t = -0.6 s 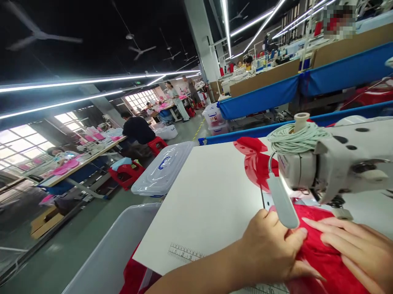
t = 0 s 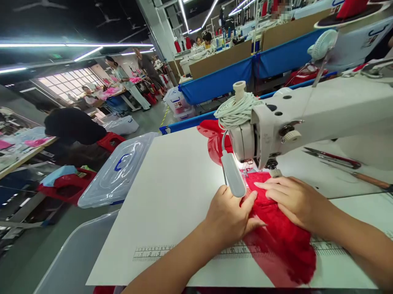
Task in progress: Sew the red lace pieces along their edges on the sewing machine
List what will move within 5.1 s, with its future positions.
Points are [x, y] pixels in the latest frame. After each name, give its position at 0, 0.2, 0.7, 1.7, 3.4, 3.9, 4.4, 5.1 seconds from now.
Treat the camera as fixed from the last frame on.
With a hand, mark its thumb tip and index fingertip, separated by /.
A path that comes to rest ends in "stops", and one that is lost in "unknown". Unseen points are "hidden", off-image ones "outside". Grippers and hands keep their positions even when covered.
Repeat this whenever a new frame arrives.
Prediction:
red lace and mesh piece: [279, 229] [280, 229] [280, 227] [281, 227] [284, 215] stops
left hand: [269, 225]/[254, 192] [269, 223]/[254, 192] [267, 221]/[254, 190] [276, 233]/[256, 193] [277, 237]/[255, 196] [273, 229]/[254, 192] [270, 228]/[253, 191] [274, 229]/[254, 191]

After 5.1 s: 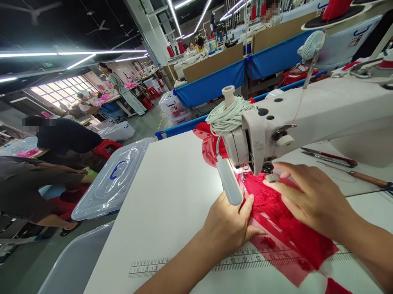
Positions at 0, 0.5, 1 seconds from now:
left hand: [274, 238]/[252, 196] [274, 237]/[252, 197] [268, 233]/[249, 192]
right hand: [285, 190]/[267, 189] [276, 196]/[256, 195] [273, 193]/[254, 190]

